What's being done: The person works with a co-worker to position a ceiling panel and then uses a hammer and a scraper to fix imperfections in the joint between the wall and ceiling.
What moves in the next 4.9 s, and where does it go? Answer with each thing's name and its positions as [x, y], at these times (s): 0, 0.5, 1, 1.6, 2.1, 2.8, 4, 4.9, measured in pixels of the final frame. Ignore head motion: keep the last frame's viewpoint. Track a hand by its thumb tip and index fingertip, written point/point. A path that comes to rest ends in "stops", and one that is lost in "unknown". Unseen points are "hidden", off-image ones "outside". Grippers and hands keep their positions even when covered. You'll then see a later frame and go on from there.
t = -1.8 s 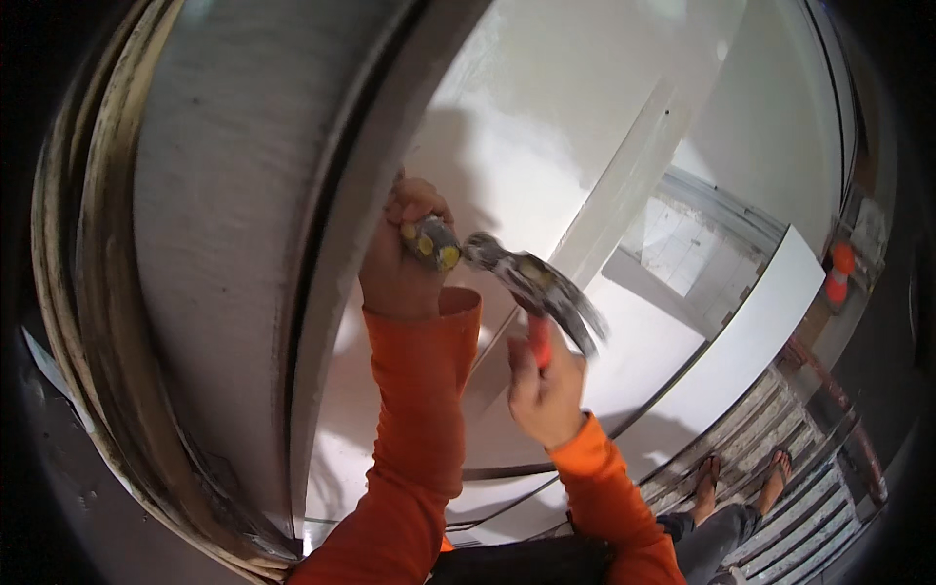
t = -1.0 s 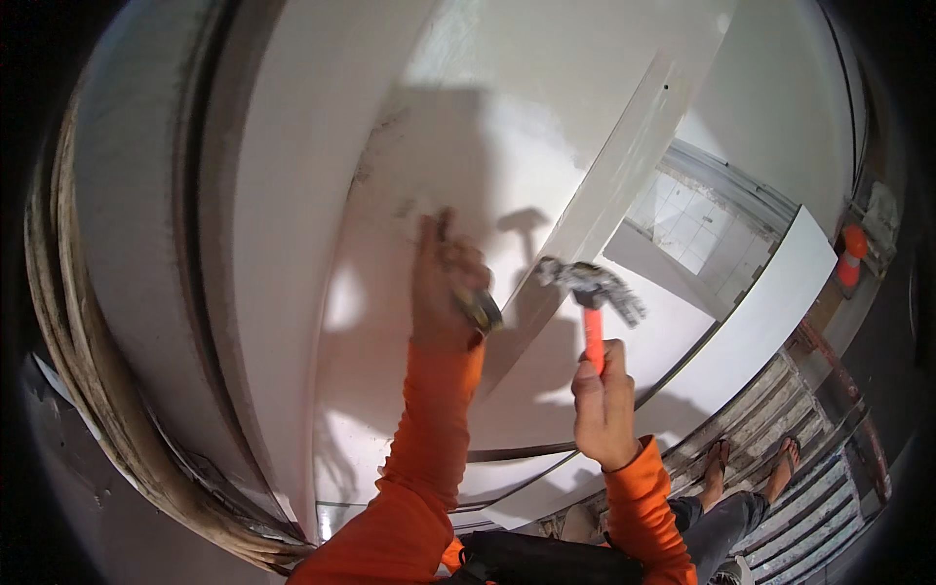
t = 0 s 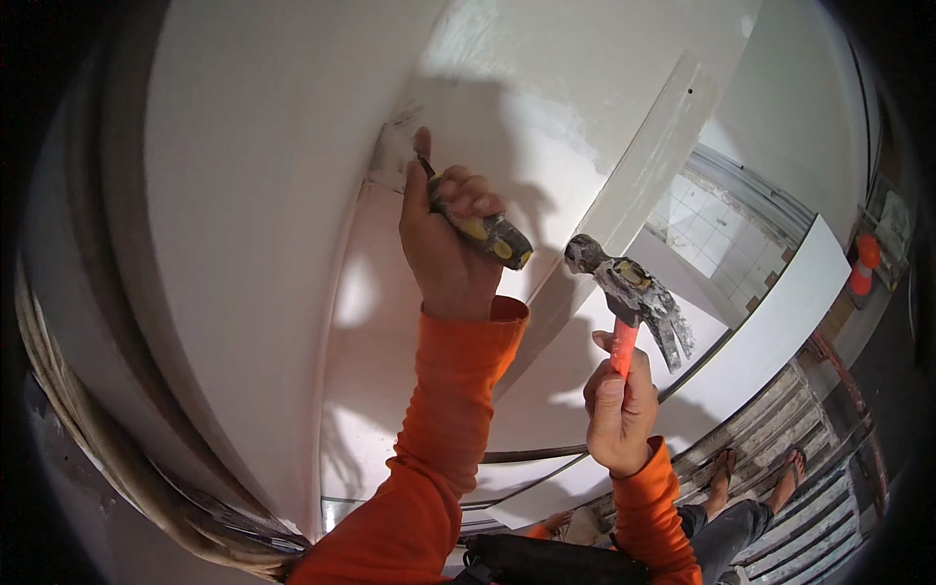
claw hammer with orange and black handle: [624, 333] [569, 335] [572, 330] [603, 358] [626, 404] [603, 329] [588, 356] [561, 438]
scraper with black and yellow handle: [442, 197] [444, 217] [449, 203] [448, 217] [443, 212] [451, 212] [420, 269] [417, 294]
left hand: [409, 165]/[424, 134] [400, 156]/[415, 131] [406, 155]/[422, 130] [406, 154]/[419, 131] [404, 145]/[414, 122] [419, 171]/[446, 156] [393, 241]/[404, 209] [373, 227]/[381, 210]
right hand: [603, 375]/[601, 339] [574, 366]/[554, 372] [566, 360]/[546, 358] [560, 359]/[542, 367] [555, 367]/[545, 364] [581, 361]/[570, 352] [578, 386]/[573, 355] [496, 408]/[502, 390]

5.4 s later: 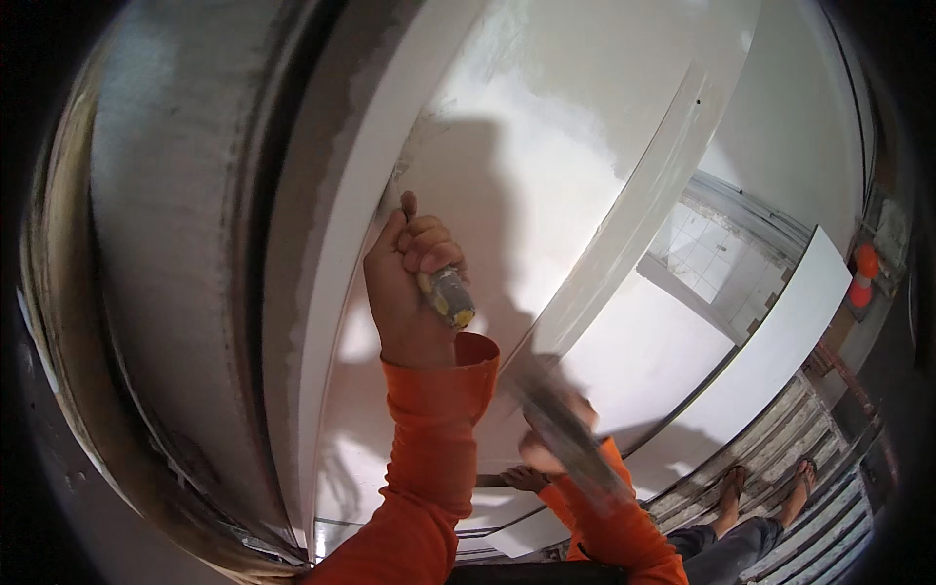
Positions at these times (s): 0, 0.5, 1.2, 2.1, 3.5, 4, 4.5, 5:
claw hammer with orange and black handle: [563, 436] [509, 379] [619, 376] [637, 342] [754, 503] [762, 501] [770, 498] [772, 495]
scraper with black and yellow handle: [436, 281] [422, 269] [477, 284] [447, 243] [745, 483] [751, 484] [757, 482] [758, 481]
left hand: [395, 212]/[403, 195] [396, 208]/[405, 188] [459, 243]/[484, 235] [414, 186]/[430, 181] [425, 164]/[434, 166] [553, 198]/[550, 197] [380, 201]/[385, 189] [415, 142]/[419, 148]
right hand: [507, 417]/[523, 399] [509, 409]/[529, 398] [602, 403]/[597, 388] [619, 376]/[620, 355] [737, 510]/[738, 507] [746, 509]/[741, 518] [753, 505]/[747, 518] [752, 505]/[747, 519]

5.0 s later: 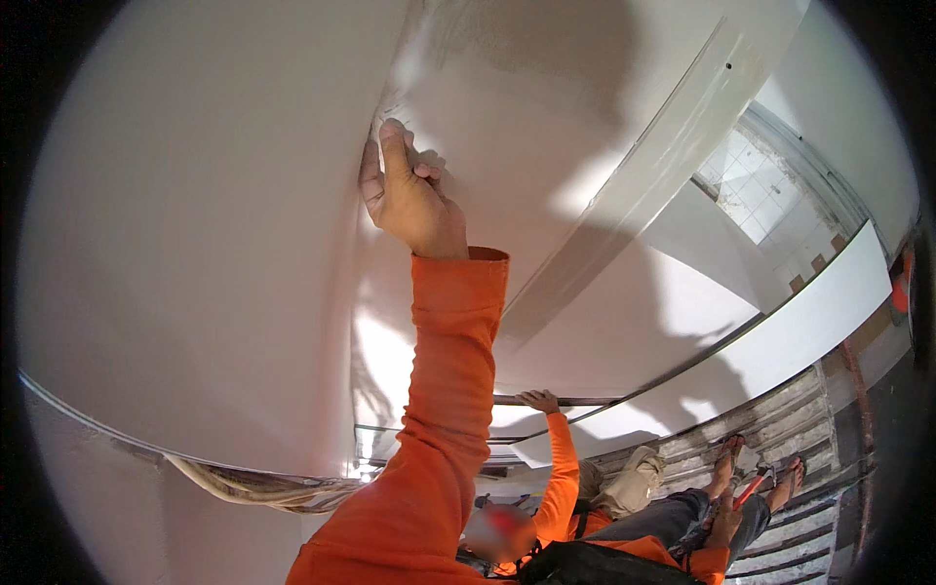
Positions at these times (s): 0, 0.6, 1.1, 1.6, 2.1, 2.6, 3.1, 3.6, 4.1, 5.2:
claw hammer with orange and black handle: [750, 488] [746, 490] [742, 488] [747, 487] [743, 487] [717, 370] [683, 340] [626, 332] [641, 302] [604, 308]
scraper with black and yellow handle: [743, 468] [738, 470] [736, 468] [739, 467] [734, 468] [671, 340] [450, 180] [433, 166] [439, 163] [439, 158]
left hand: [382, 131]/[390, 133] [390, 124]/[400, 121] [389, 110]/[387, 113] [385, 115]/[397, 119] [486, 134]/[491, 136] [673, 373]/[690, 360] [436, 164]/[450, 139] [409, 145]/[426, 135] [409, 127]/[427, 139] [411, 121]/[420, 133]
right hand: [730, 490]/[722, 502] [728, 491]/[719, 503] [726, 489]/[717, 501] [731, 489]/[723, 501] [729, 490]/[725, 500] [671, 412]/[683, 396] [649, 377]/[649, 349] [606, 372]/[593, 340] [626, 336]/[601, 318] [574, 314]/[546, 318]

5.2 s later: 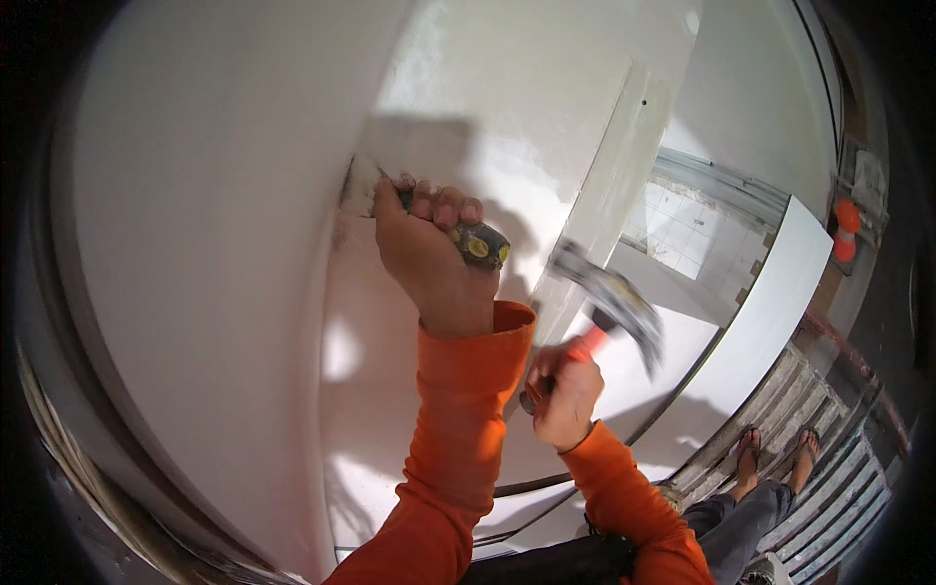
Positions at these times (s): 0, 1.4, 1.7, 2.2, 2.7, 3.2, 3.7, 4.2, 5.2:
claw hammer with orange and black handle: [594, 336] [597, 374] [608, 338] [625, 337] [631, 338] [625, 339] [632, 352] [572, 339] [589, 379]
scraper with black and yellow handle: [424, 212] [419, 222] [450, 239] [435, 213] [430, 209] [428, 218] [420, 208] [415, 220] [422, 227]
left hand: [395, 180]/[406, 187] [378, 174]/[381, 187] [429, 201]/[452, 215] [408, 191]/[434, 180] [393, 186]/[416, 183] [390, 192]/[416, 194] [390, 182]/[415, 187] [387, 179]/[398, 188] [375, 179]/[381, 190]
right hand: [570, 347]/[540, 366] [544, 369]/[529, 361] [594, 369]/[581, 384] [615, 367]/[604, 389] [618, 363]/[607, 384] [612, 364]/[604, 386] [613, 365]/[599, 377] [563, 352]/[540, 365] [549, 374]/[544, 374]

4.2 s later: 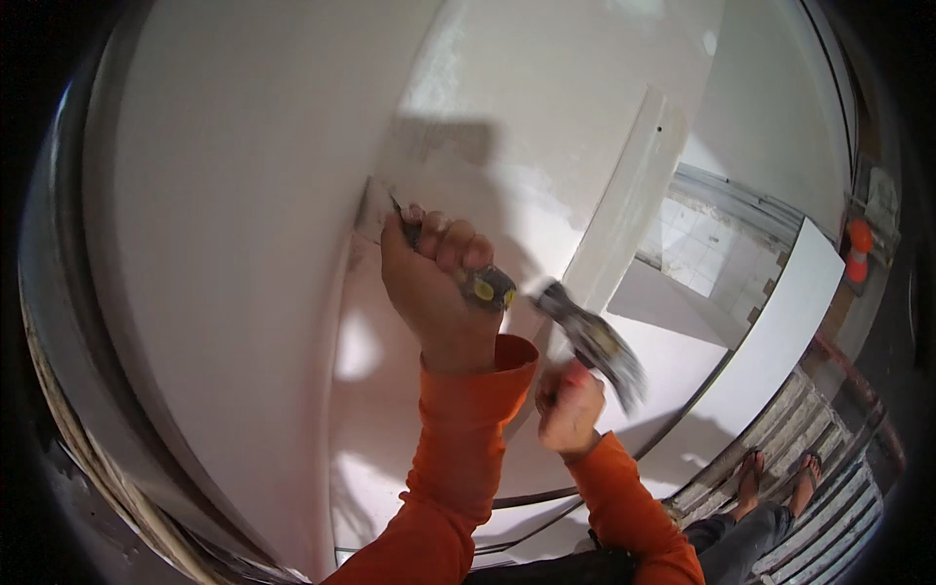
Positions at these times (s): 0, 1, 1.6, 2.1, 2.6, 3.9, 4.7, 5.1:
claw hammer with orange and black handle: [582, 366] [596, 404] [583, 379] [618, 364] [594, 369] [555, 369] [625, 368] [615, 357]
scraper with black and yellow handle: [436, 252] [442, 257] [444, 247] [452, 245] [456, 242] [450, 233] [461, 287] [437, 268]
left hand: [409, 210]/[420, 221] [398, 208]/[404, 220] [421, 219]/[435, 224] [438, 234]/[451, 221] [429, 221]/[441, 210] [427, 217]/[440, 206] [427, 252]/[448, 238] [400, 231]/[416, 213]
right hand: [572, 379]/[550, 388] [558, 398]/[554, 397] [565, 397]/[560, 400] [606, 392]/[593, 397] [581, 385]/[542, 401] [580, 349]/[551, 393] [644, 356]/[612, 398] [622, 370]/[590, 411]

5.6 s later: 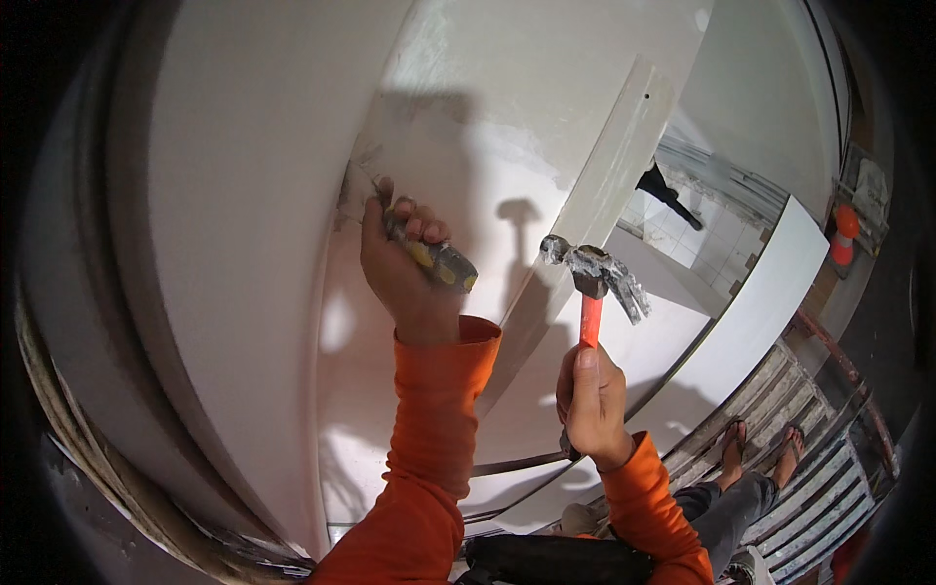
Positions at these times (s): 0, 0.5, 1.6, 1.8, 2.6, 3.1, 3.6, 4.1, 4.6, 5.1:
claw hammer with orange and black handle: [589, 325] [504, 376] [713, 372] [731, 400] [788, 498] stops
scraper with black and yellow handle: [405, 234] [405, 242] [642, 345] [694, 385] [780, 477] stops
left hand: [372, 200]/[385, 185] [365, 191]/[375, 177] [629, 322]/[651, 321] [663, 357]/[672, 349] [362, 173]/[370, 179] [427, 177]/[435, 178] [378, 166]/[372, 170] [494, 171]/[509, 179] [382, 156]/[366, 152] [411, 251]/[361, 222]
right hand: [588, 354]/[569, 384] [502, 400]/[518, 381] [668, 405]/[679, 380] [700, 432]/[702, 423] [778, 499]/[766, 520] stops

